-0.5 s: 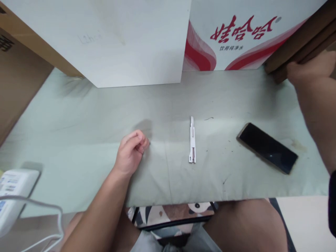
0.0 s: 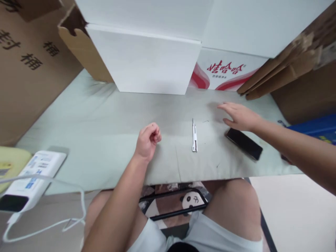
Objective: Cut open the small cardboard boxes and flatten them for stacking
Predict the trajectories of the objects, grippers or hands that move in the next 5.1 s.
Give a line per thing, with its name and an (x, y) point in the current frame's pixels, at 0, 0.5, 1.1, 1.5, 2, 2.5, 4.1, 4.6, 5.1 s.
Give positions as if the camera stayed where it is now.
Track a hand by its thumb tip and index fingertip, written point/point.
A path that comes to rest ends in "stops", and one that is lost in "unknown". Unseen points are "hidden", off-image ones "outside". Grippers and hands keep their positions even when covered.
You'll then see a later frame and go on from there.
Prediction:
small brown cardboard box: (87, 52) (87, 52) (87, 62) (77, 58) (76, 64) (47, 91) (155, 134) (147, 108) (177, 118)
left hand: (159, 127)/(154, 135) (53, 150)/(58, 172) (105, 128)/(94, 145) (102, 124)/(93, 144) (97, 119)/(88, 139) (14, 132)/(25, 139) (120, 113)/(127, 110) (90, 114)/(107, 114) (153, 133)/(148, 140)
right hand: (223, 119)/(216, 108) (152, 125)/(142, 120) (86, 69)/(87, 59) (92, 66)/(87, 57) (77, 58)/(82, 56) (80, 101)/(71, 102) (193, 139)/(182, 122) (182, 144)/(187, 113) (193, 139)/(185, 121)

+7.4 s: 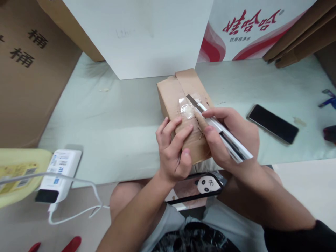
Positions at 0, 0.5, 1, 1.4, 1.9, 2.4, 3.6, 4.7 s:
white utility knife: (220, 131) (218, 128) (219, 126) (222, 127) (216, 127) (217, 129) (220, 126) (225, 119)
right hand: (206, 125)/(199, 119) (203, 124)/(196, 118) (204, 123)/(199, 117) (206, 123)/(201, 119) (203, 124)/(197, 119) (204, 126)/(199, 121) (207, 118)/(197, 114) (212, 112)/(201, 107)

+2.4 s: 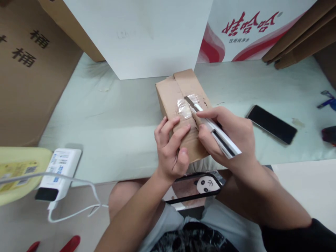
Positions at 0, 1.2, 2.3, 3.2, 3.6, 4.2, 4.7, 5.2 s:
white utility knife: (214, 129) (217, 126) (222, 119) (220, 118) (223, 120) (226, 122) (221, 123) (226, 124)
right hand: (202, 126)/(196, 121) (204, 118)/(194, 114) (210, 113)/(199, 107) (205, 113)/(197, 106) (208, 114)/(198, 109) (211, 113)/(200, 111) (206, 115)/(197, 111) (210, 117)/(200, 114)

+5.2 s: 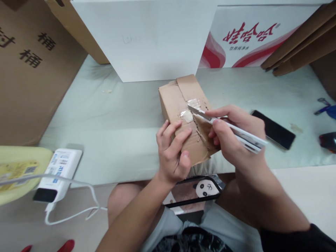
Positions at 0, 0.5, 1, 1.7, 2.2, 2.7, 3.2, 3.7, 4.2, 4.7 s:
small brown cardboard box: (188, 118) (188, 118) (188, 118) (188, 118) (190, 116) (178, 94) (177, 92) (173, 94) (175, 100) (187, 97)
white utility knife: (228, 129) (229, 132) (225, 131) (236, 141) (263, 149) (254, 123) (229, 121) (240, 112) (240, 112) hidden
left hand: (186, 152)/(193, 130) (186, 152)/(192, 131) (186, 152)/(193, 131) (186, 153)/(193, 131) (183, 148)/(191, 127) (155, 119)/(154, 107) (158, 118)/(144, 103) (173, 129)/(153, 109) (176, 132)/(145, 104) (168, 124)/(140, 105)
right hand: (212, 121)/(202, 118) (213, 124)/(204, 122) (207, 124)/(199, 123) (215, 128)/(205, 131) (234, 135)/(222, 137) (222, 123)/(220, 114) (207, 135)/(207, 119) (202, 125)/(200, 108) (201, 126)/(196, 112) (201, 122)/(207, 109)

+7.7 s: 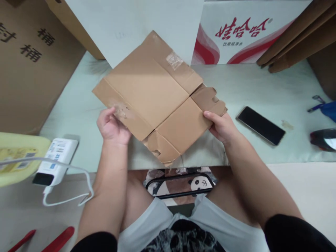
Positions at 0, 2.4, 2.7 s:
small brown cardboard box: (160, 99) hidden (292, 44)
left hand: (116, 107)/(117, 96) (134, 99)/(130, 110) (130, 99)/(127, 110)

